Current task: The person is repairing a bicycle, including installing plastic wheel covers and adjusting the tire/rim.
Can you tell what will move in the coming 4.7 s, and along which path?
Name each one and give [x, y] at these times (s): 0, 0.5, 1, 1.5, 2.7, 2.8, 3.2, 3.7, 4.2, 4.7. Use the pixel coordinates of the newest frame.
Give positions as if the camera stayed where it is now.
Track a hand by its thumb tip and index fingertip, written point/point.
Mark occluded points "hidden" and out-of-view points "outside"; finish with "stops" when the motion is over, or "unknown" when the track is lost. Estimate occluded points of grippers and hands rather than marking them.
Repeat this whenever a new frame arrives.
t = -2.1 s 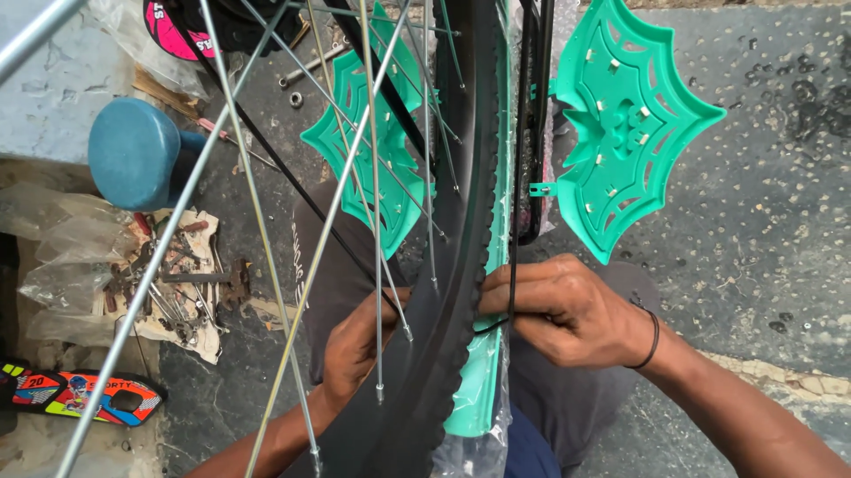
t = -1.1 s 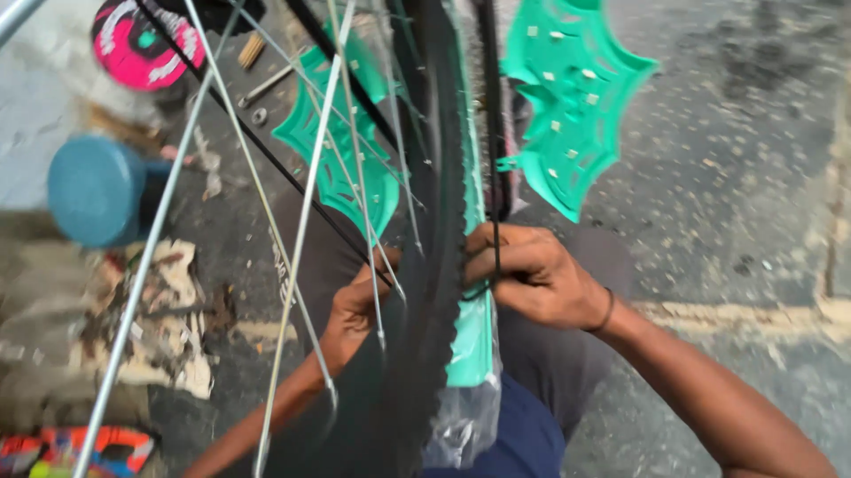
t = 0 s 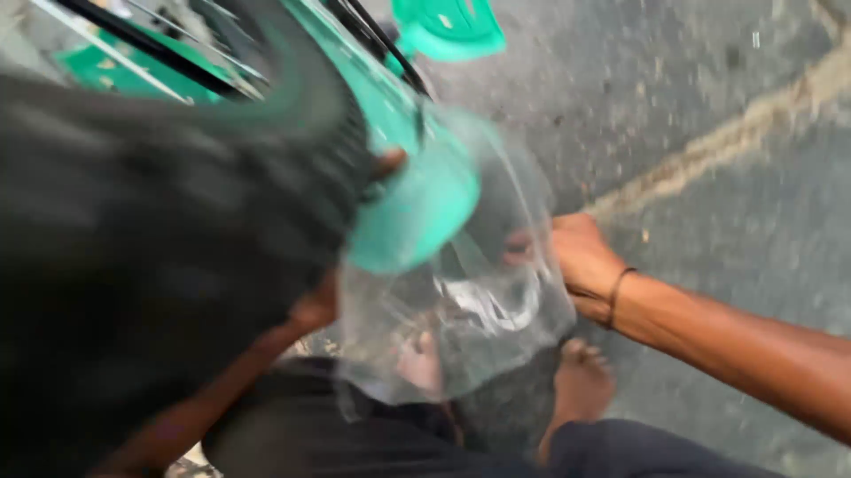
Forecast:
green mudguard in plastic wrap: [406, 179] [322, 136] [327, 169] [320, 187] [329, 150] [316, 154] [307, 170] [309, 183] [312, 177] [329, 173]
left hand: [368, 224]/[370, 200] [375, 211]/[380, 190] [403, 192]/[403, 183] [414, 195]/[409, 182] [394, 179]/[393, 178] [398, 180]/[400, 174] [398, 187]/[398, 174] [404, 189]/[402, 188] stops
right hand: [523, 234]/[509, 236] [517, 138]/[511, 119] [469, 170]/[463, 153] [467, 161]/[462, 152] [479, 106]/[483, 154] [484, 107]/[479, 143] [481, 191]/[470, 156] [435, 195]/[439, 187] [433, 185]/[435, 177] [440, 182]/[436, 166]

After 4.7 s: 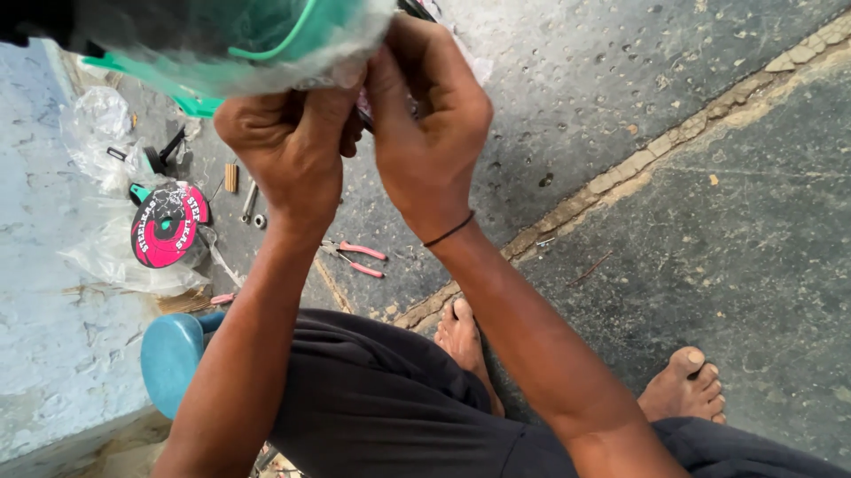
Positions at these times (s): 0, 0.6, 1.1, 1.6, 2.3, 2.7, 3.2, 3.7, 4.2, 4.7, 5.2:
pink-handled pliers: [352, 256] [352, 256] [352, 256] [352, 256] [352, 256] [352, 256] [352, 256] [352, 256] [352, 256] [403, 301] [493, 188]
green mudguard in plastic wrap: [259, 42] [253, 42] [265, 45] [260, 54] [294, 44] [289, 46] [294, 51] [285, 63] [288, 53] stops
left hand: [340, 65]/[346, 74] [331, 65]/[342, 83] [332, 65]/[345, 84] [326, 72]/[334, 91] [330, 74]/[336, 91] [332, 76]/[339, 99] [327, 77]/[330, 90] [331, 85]/[327, 96] [313, 227]/[294, 224] [415, 264]/[420, 265] [309, 137]/[220, 87]
right hand: [378, 49]/[376, 37] [376, 27]/[365, 37] [384, 31]/[370, 74] [384, 51]/[374, 51] [379, 42]/[375, 48] [375, 58]/[366, 36] [362, 71]/[366, 50] [362, 83]/[368, 74] [373, 192]/[378, 191] [409, 244]/[412, 254] [484, 194]/[492, 163]

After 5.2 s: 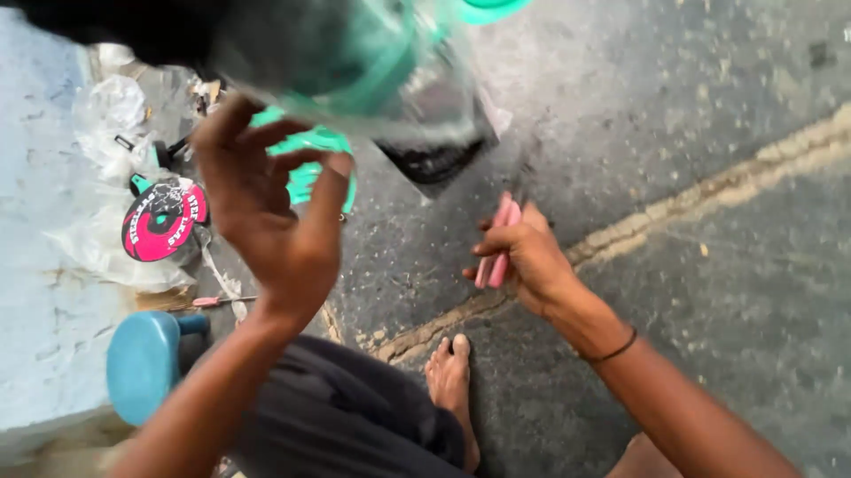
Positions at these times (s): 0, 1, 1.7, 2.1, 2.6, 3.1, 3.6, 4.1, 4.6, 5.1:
pink-handled pliers: [503, 232] [495, 163] [486, 183] [477, 210] [497, 179] [498, 172] [479, 205] [487, 171] [479, 180] [469, 211]
green mudguard in plastic wrap: [352, 66] [316, 109] [284, 123] [291, 127] [298, 114] [293, 118] [297, 104] [311, 108] [314, 109] [317, 105]
left hand: [343, 165]/[273, 112] [369, 152]/[330, 114] [340, 184]/[324, 168] [340, 190]/[325, 174] [341, 204]/[329, 190] [332, 209]/[321, 196] [325, 193]/[314, 177] [327, 171]/[317, 152] [325, 176]/[315, 150] [334, 178]/[322, 152]
right hand: [489, 235]/[498, 207] [475, 235]/[470, 178] [460, 267]/[454, 215] [467, 250]/[460, 198] [480, 242]/[475, 185] [483, 231]/[475, 179] [470, 249]/[466, 198] [477, 226]/[474, 184] [456, 247]/[458, 192] [456, 247]/[451, 248]

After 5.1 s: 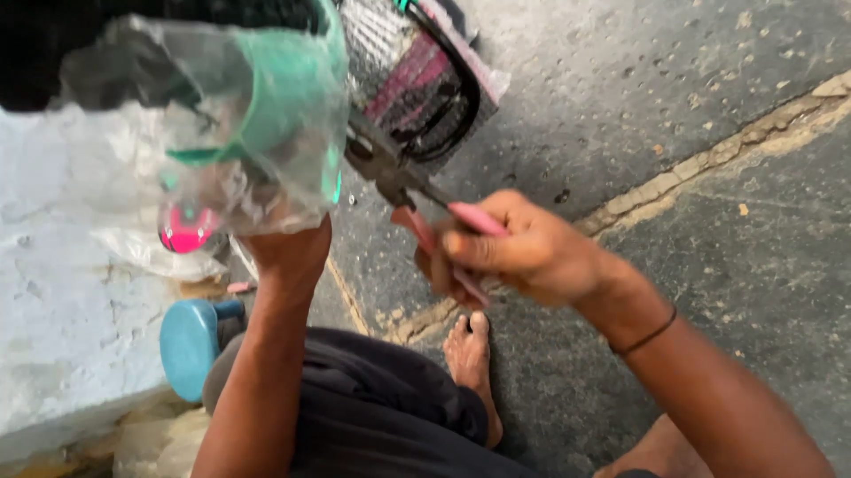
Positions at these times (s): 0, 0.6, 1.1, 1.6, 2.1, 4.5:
pink-handled pliers: [419, 202] [411, 176] [411, 176] [422, 181] [437, 180] [474, 216]
green mudguard in plastic wrap: [279, 93] [267, 98] [275, 83] [275, 66] [292, 57] [334, 113]
left hand: [311, 168]/[293, 142] [322, 171]/[294, 146] [311, 154]/[246, 129] [308, 131]/[276, 107] [316, 117]/[298, 108] [199, 197]/[211, 185]
right hand: [434, 234]/[431, 234] [415, 231]/[417, 210] [447, 213]/[432, 179] [434, 266]/[412, 261] [435, 248]/[412, 234] [459, 243]/[443, 223]

